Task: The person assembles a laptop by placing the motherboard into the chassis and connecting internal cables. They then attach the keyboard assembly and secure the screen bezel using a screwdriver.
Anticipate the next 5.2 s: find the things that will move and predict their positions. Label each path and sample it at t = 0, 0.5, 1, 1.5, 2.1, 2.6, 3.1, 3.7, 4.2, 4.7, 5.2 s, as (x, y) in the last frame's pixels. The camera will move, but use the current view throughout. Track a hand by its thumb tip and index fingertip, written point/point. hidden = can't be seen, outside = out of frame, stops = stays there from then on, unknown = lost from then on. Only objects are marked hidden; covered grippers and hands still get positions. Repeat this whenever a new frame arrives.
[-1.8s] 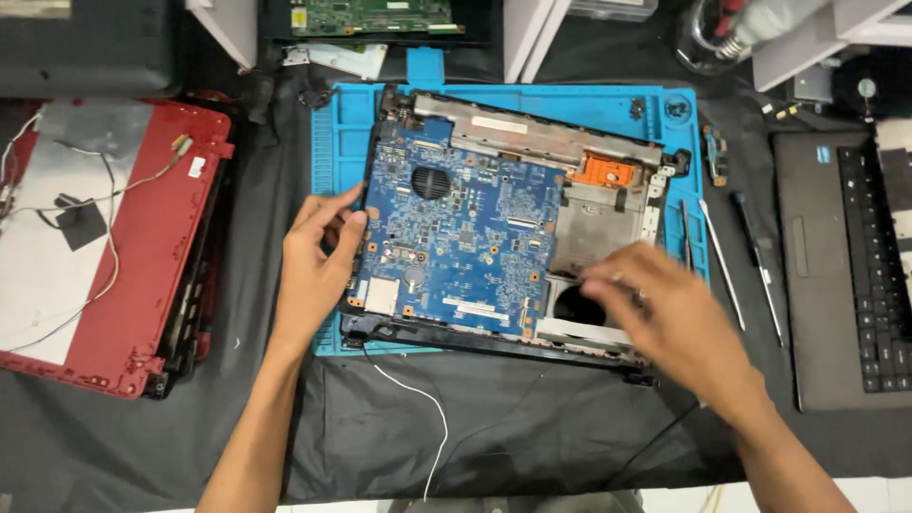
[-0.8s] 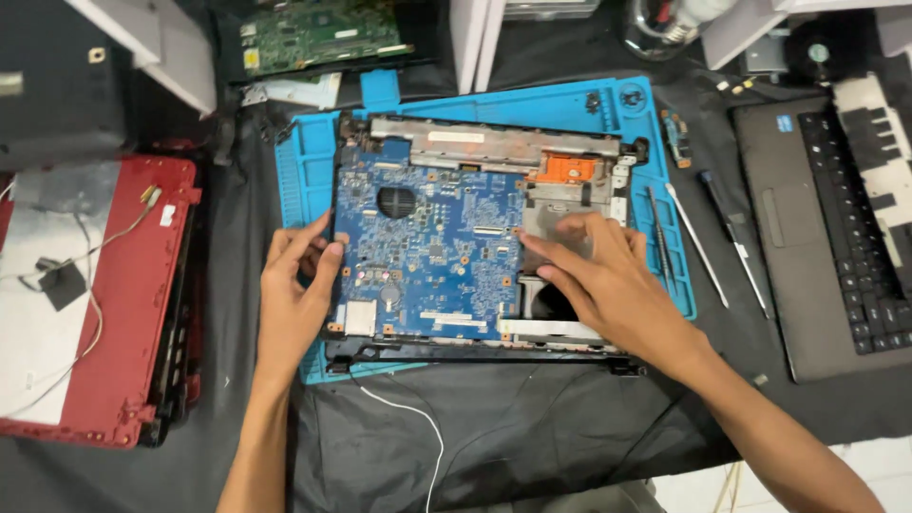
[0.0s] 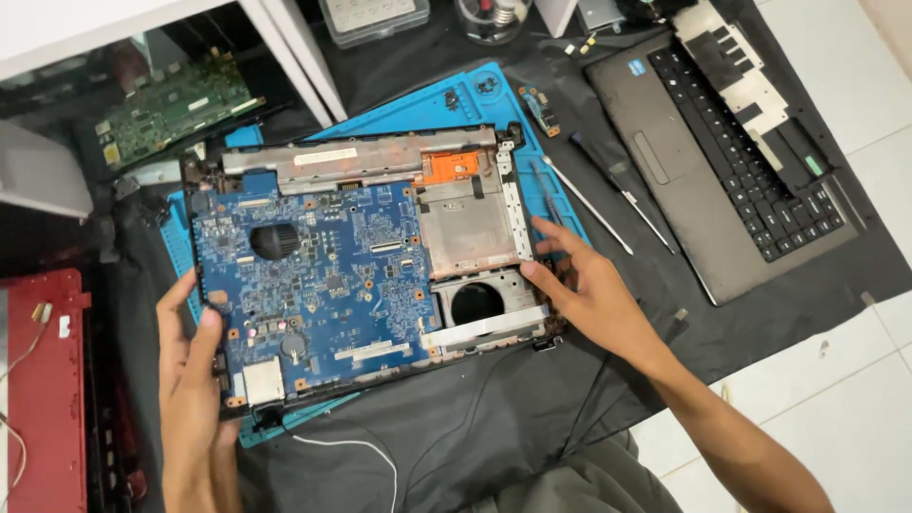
laptop chassis with blue motherboard: (368, 262) (462, 264) (427, 346) (425, 360) (499, 339) (489, 329) (525, 322) (552, 329) (640, 253) (690, 219) (647, 275)
gray keyboard and palmrest assembly: (720, 164) (720, 164) (720, 164) (720, 164) (720, 164) (719, 163) (726, 160) (828, 251) (851, 274) (877, 299) (746, 210)
black and silver cover panel: (752, 97) (754, 117) (697, 113) (746, 123) (705, 12) (712, 20) stops
left hand: (211, 311)/(197, 272) (305, 274)/(300, 237) (259, 355)/(253, 315) (251, 376)/(242, 337) (330, 324)/(326, 282) (336, 311)/(330, 270) (372, 289)/(372, 250) (398, 266)/(401, 229) (534, 158)/(540, 129) (640, 104)/(653, 89) (633, 52)/(652, 93)
right hand: (529, 272)/(536, 222) (727, 184)/(793, 121) (726, 178)/(762, 127) (789, 187)/(823, 149) (693, 45)/(728, 16) (780, 150)/(825, 138) (811, 134)/(805, 166) outside/(900, 218) unknown

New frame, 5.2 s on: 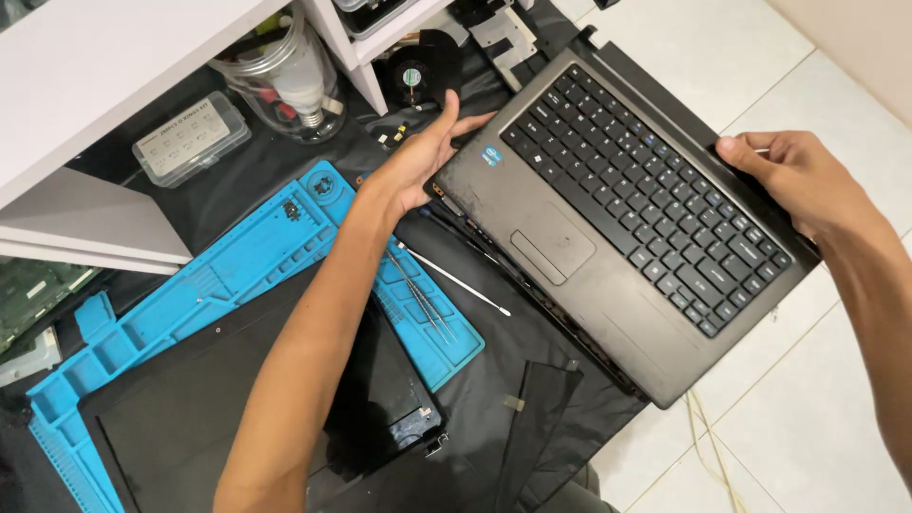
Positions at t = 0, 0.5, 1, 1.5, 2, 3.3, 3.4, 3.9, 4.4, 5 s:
gray keyboard and palmrest assembly: (627, 214) (620, 219) (616, 223) (611, 223) (643, 228) (632, 241) (631, 239) (621, 237) (616, 252) (637, 241)
black and silver cover panel: (506, 40) (506, 40) (506, 40) (506, 40) (506, 40) (498, 41) (501, 37) (531, 37) (612, 202) (603, 201)
left hand: (455, 91)/(502, 116) (491, 132)/(507, 118) (501, 141)/(511, 126) (500, 146)/(502, 138) (525, 142)/(523, 126) (497, 171)/(510, 127) (497, 174)/(511, 129) (492, 174)/(506, 136) (494, 115)/(499, 129) (525, 126)/(495, 126)
right hand: (721, 148)/(708, 165) (706, 160)/(705, 173) (793, 238)/(829, 214) (745, 323)/(735, 315) (748, 326)/(750, 326) (476, 45)/(513, 18) (475, 37)/(512, 17) (510, 38)/(529, 40) (655, 298)/(714, 219) (720, 348)/(726, 339)

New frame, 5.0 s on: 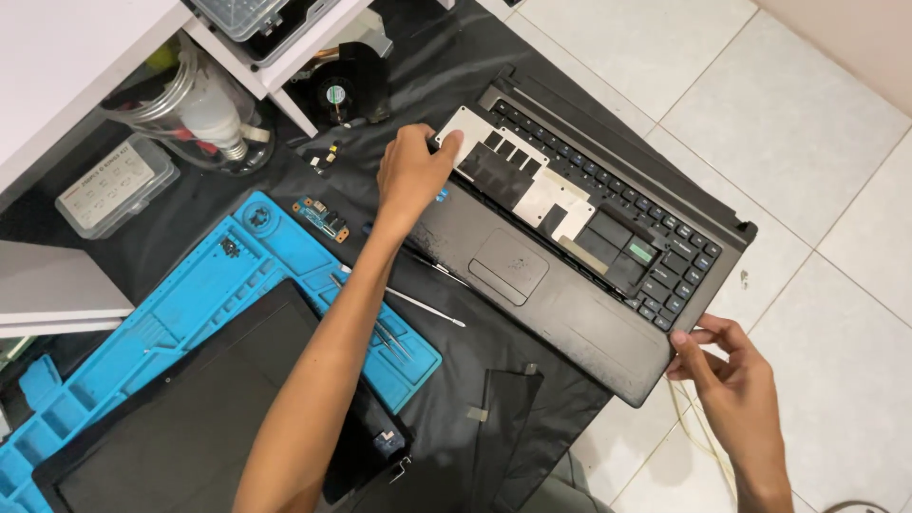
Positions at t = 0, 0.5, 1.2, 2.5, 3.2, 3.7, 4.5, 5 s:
gray keyboard and palmrest assembly: (584, 239) (579, 220) (554, 189) (521, 154) stops
black and silver cover panel: (549, 200) (546, 179) (526, 155) outside outside outside hidden hidden
left hand: (457, 134)/(430, 136) (448, 107)/(420, 106) (430, 93)/(404, 81) (304, 59)/(341, 46) (339, 124)/(373, 105) (298, 180)/(334, 153) (187, 313)/(230, 270) (55, 483)/(13, 469)
right hand: (679, 337)/(686, 325) (668, 315)/(673, 304) (635, 279)/(655, 286) outside outside outside unknown

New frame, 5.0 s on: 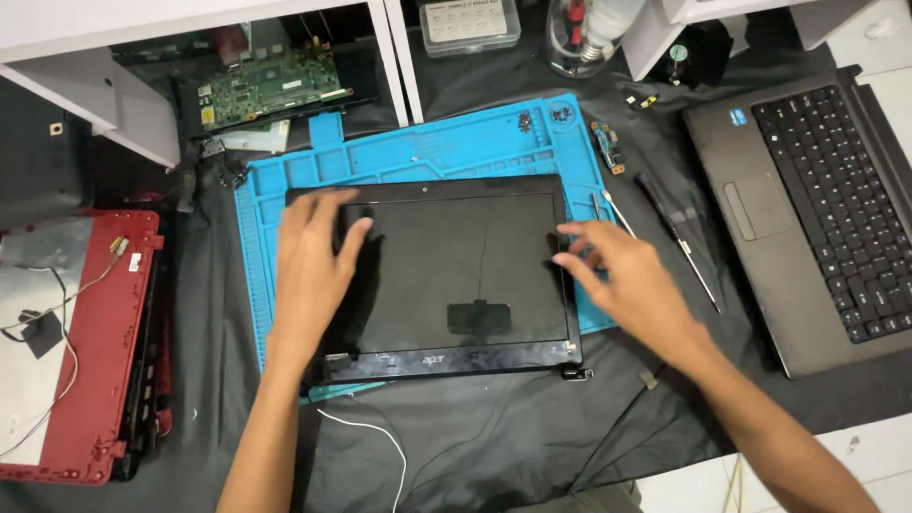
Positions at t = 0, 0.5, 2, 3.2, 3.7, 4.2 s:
black laptop screen assembly: (435, 278) (429, 284) (370, 188) (318, 253) (311, 256) (309, 260)
metal spudger: (621, 218) (621, 218) (621, 218) (641, 229) (622, 208) (743, 62)
left hand: (368, 224)/(354, 194) (312, 237)/(266, 205) (131, 254)/(63, 242) (523, 206)/(554, 176) (524, 202)/(552, 173) (512, 201)/(552, 179)
right hand: (562, 258)/(567, 227) (556, 270)/(579, 227) (536, 191)/(565, 177) (623, 229)/(623, 201) (627, 200)/(619, 166) (680, 155)/(665, 170)

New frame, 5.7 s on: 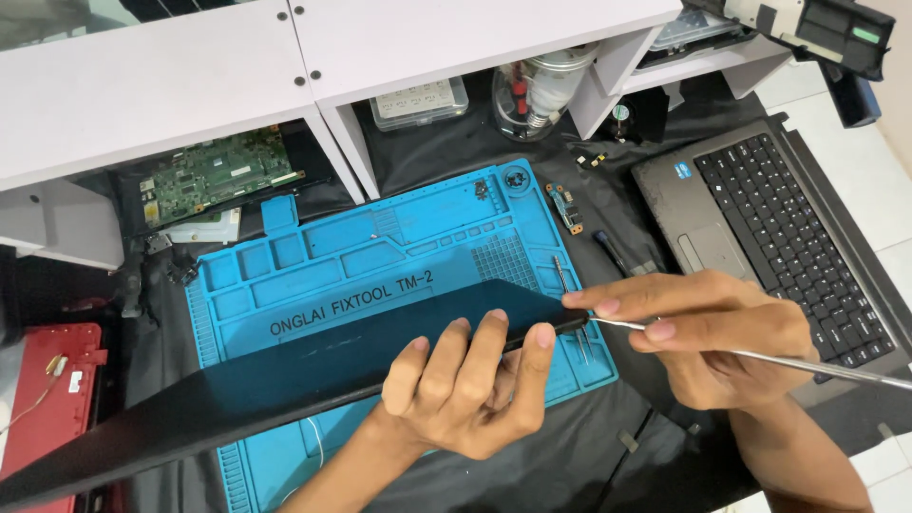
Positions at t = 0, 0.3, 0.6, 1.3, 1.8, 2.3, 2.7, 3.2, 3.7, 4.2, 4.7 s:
black laptop screen assembly: (314, 378) (314, 379) (308, 382) (247, 380) (290, 367) (273, 372) (285, 372) (286, 347) (284, 346) (279, 360) (267, 377)
metal spudger: (755, 355) (749, 377) (728, 200) (714, 300) (618, 323) (600, 364) (476, 178) (521, 360) (364, 183) (367, 349) (333, 418)
left hand: (514, 341)/(544, 337) (511, 341)/(542, 333) (497, 356)/(543, 338) (422, 331)/(406, 318) (410, 333)/(377, 337) (404, 336)/(370, 338) (404, 339)/(372, 341) (320, 338)/(271, 350) (318, 340)/(264, 353) (285, 363)/(206, 369) (226, 387)/(127, 407)
right hand: (638, 331)/(648, 330) (630, 322)/(644, 331) (637, 283)/(647, 279) (599, 316)/(607, 305) (456, 348)/(450, 332) (442, 346)/(430, 332) (436, 300)/(434, 277) (382, 343)/(371, 333) (343, 316)/(340, 299) (273, 374)/(249, 366) (253, 403)/(225, 398)

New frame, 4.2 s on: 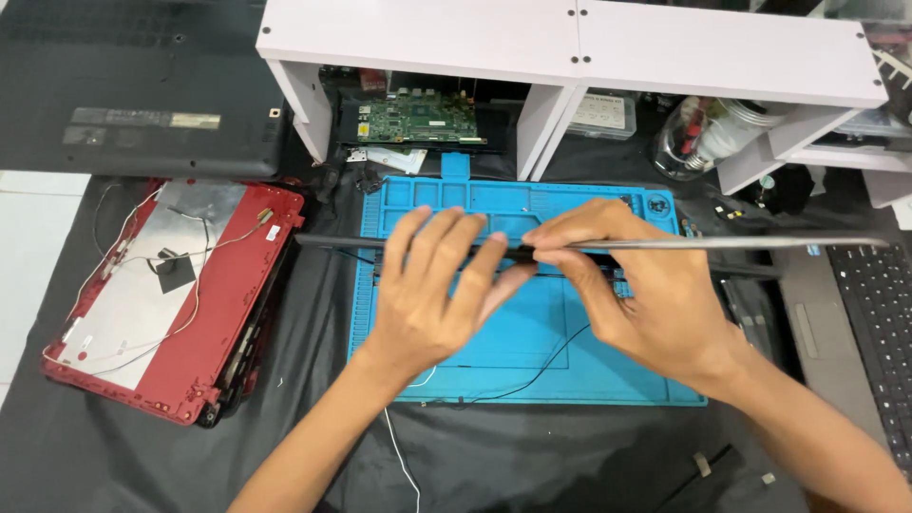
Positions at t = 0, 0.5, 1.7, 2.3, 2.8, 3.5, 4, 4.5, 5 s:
black laptop screen assembly: (534, 256) (528, 263) (513, 259) (498, 257) (494, 261) (494, 268) (500, 273) (493, 279) (504, 277)
metal spudger: (712, 244) (663, 285) (562, 130) (550, 181) (555, 237) (511, 147) (500, 122) (496, 418) (497, 182)
left hand: (522, 265)/(494, 238) (470, 266)/(441, 241) (432, 261)/(384, 231) (396, 257)/(330, 222) (395, 260)/(326, 228) (398, 265)/(328, 234) (399, 269)/(330, 238) stops
right hand: (551, 259)/(551, 242) (530, 273)/(530, 257) (487, 233)/(486, 211) (443, 233)/(439, 218) (439, 252)/(434, 239) (412, 242)/(412, 227) (410, 242)/(417, 226) (434, 268)/(402, 276) (383, 240)/(377, 231)

